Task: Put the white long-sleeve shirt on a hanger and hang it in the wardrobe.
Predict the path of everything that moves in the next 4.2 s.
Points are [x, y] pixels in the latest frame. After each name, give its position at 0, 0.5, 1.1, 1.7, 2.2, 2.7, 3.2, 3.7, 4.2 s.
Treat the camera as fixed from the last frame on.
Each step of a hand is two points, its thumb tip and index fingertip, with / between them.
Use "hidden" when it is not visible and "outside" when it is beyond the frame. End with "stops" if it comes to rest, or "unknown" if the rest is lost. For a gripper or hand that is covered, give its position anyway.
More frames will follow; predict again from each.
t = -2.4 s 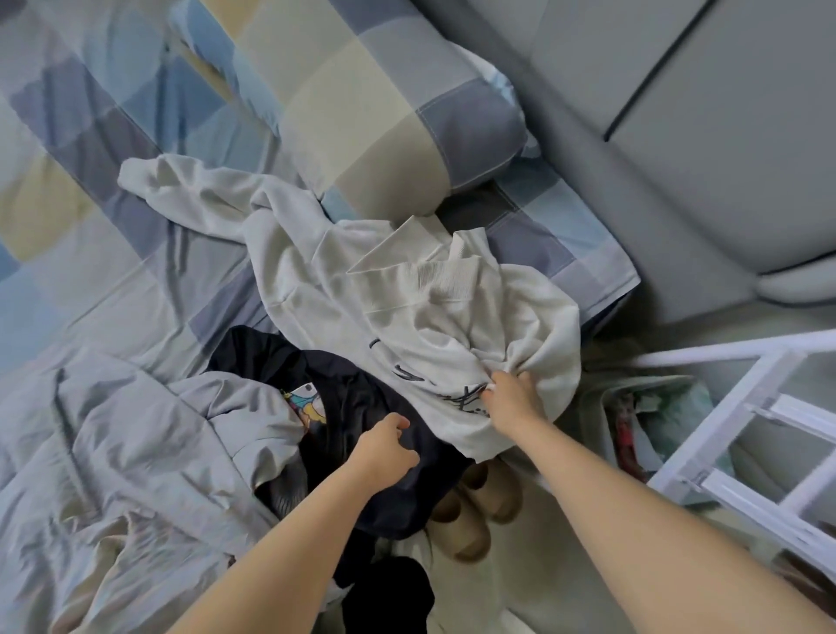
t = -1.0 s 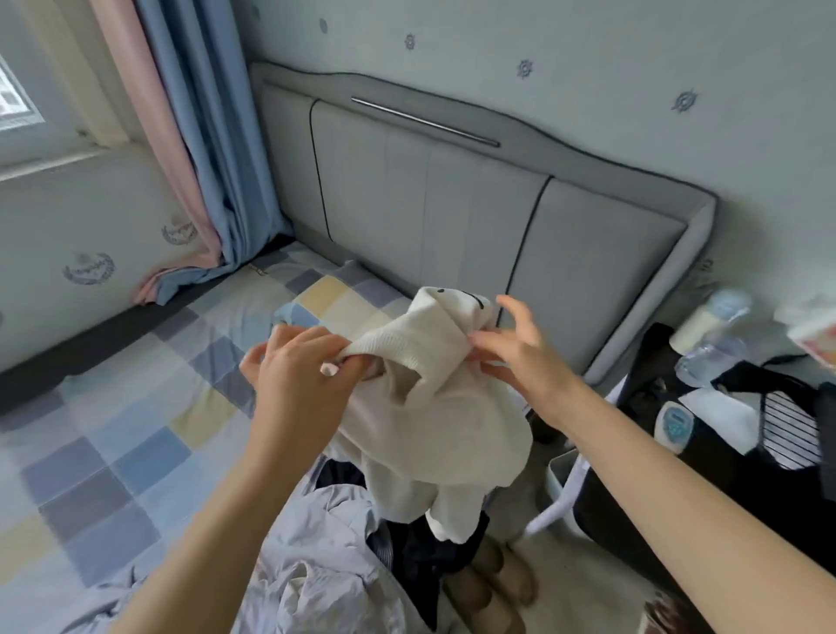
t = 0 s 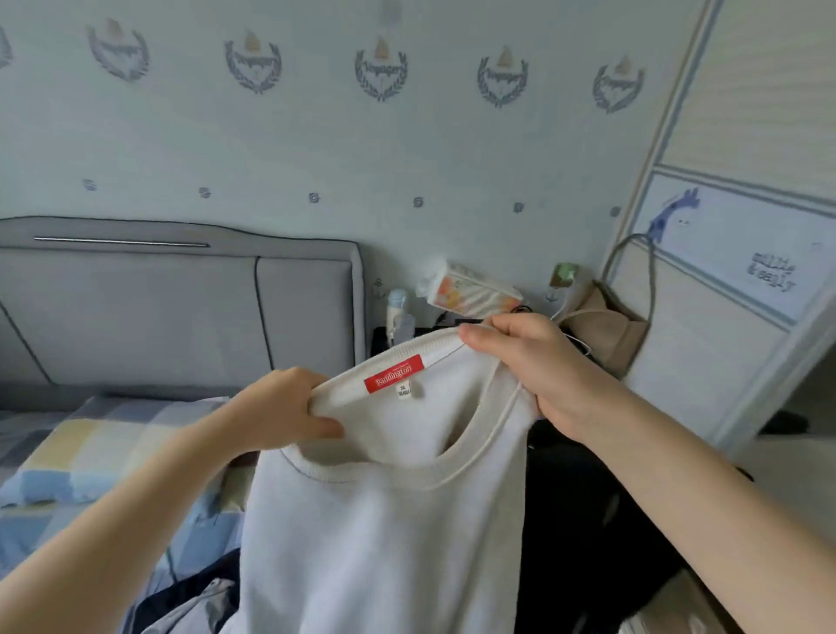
white long-sleeve shirt: [385, 523] outside hidden outside outside outside outside outside outside
left hand: [339, 432]/[325, 420] [554, 471]/[535, 469] outside outside outside outside outside outside outside
right hand: [451, 327]/[469, 359] outside outside outside outside unknown

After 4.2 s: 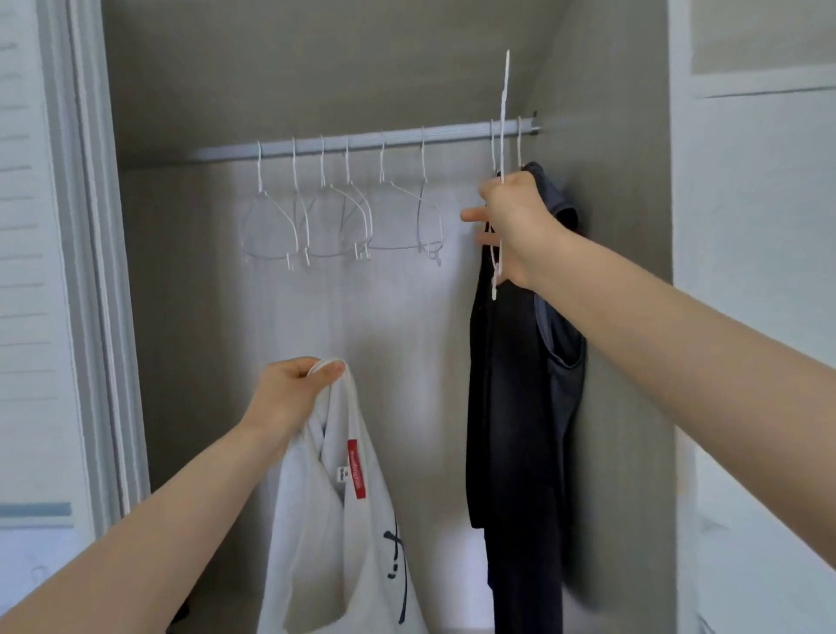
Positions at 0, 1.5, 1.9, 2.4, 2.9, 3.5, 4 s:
white long-sleeve shirt: [337, 529] outside outside outside outside outside outside
white wire hanger: [500, 222] [406, 485] [414, 441] [413, 391] [305, 442] [277, 423] [318, 441]
left hand: [343, 361]/[328, 389] [356, 365]/[373, 378] [341, 356]/[340, 394] [367, 335]/[368, 347] [246, 410]/[252, 422] [203, 398]/[221, 412] [274, 420]/[277, 439]
right hand: [492, 195]/[490, 187] [540, 500]/[516, 505] [623, 421]/[534, 452] outside [543, 530]/[554, 526] [527, 524]/[562, 520] [498, 450]/[511, 471]

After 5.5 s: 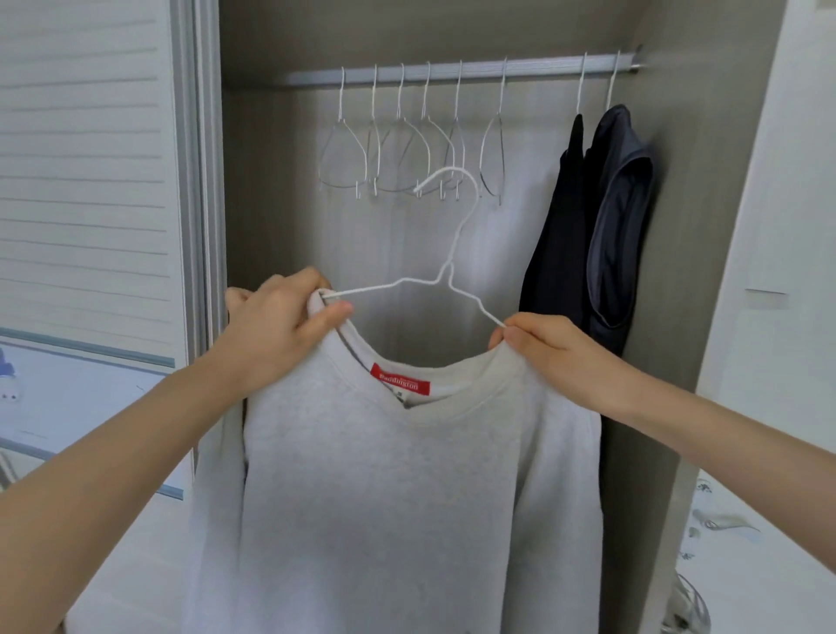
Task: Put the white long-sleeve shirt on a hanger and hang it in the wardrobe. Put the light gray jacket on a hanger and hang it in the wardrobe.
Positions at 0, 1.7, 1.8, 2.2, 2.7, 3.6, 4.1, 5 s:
white long-sleeve shirt: [398, 497] [458, 328] [465, 320] [497, 266] [506, 302] [521, 303] [529, 343] [470, 608]
white wire hanger: [438, 307] hidden [536, 100] [536, 105] [522, 145] [534, 135] [529, 133] hidden
left hand: [336, 289]/[324, 311] [441, 290]/[419, 230] [452, 272]/[429, 228] [487, 253]/[478, 247] [498, 358]/[507, 288] [533, 280]/[545, 231] [531, 323]/[530, 267] outside

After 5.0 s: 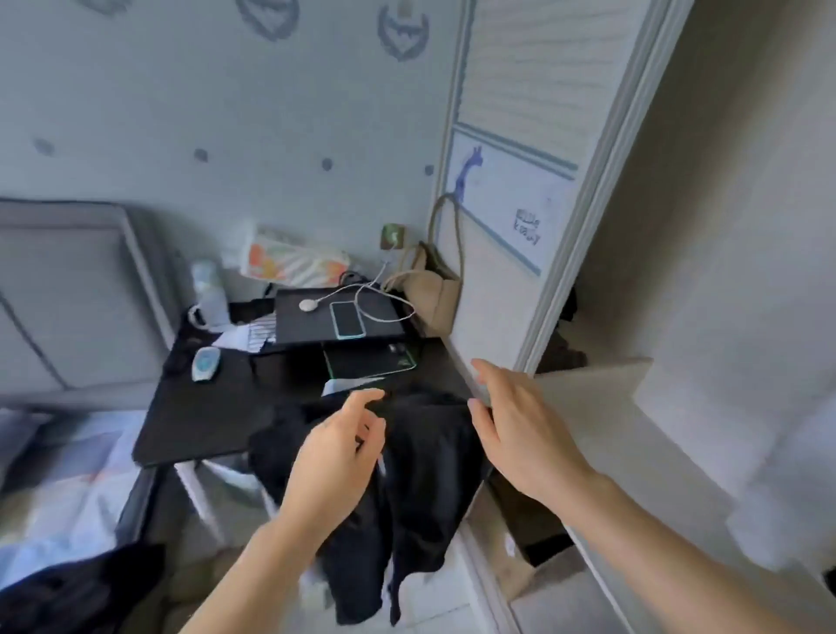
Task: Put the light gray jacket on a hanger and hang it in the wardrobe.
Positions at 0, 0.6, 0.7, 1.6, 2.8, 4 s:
left hand: [380, 424]/[385, 396] outside outside outside outside unknown
right hand: [472, 403]/[474, 363] outside outside outside outside outside

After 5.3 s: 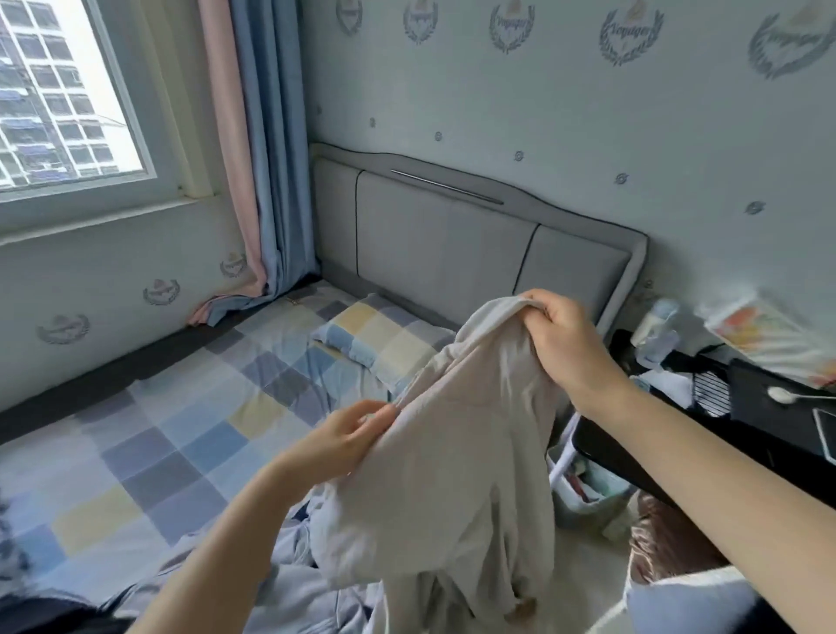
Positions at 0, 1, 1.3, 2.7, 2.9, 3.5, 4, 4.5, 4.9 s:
light gray jacket: [451, 471] [750, 551] [780, 562] [783, 590] [782, 600] outside outside hidden hidden
left hand: [397, 407]/[404, 420] [706, 436]/[739, 359] [795, 416]/[770, 416] outside [819, 540]/[799, 512] outside outside unknown
right hand: [525, 309]/[505, 324] [835, 366]/outside outside outside outside outside unknown

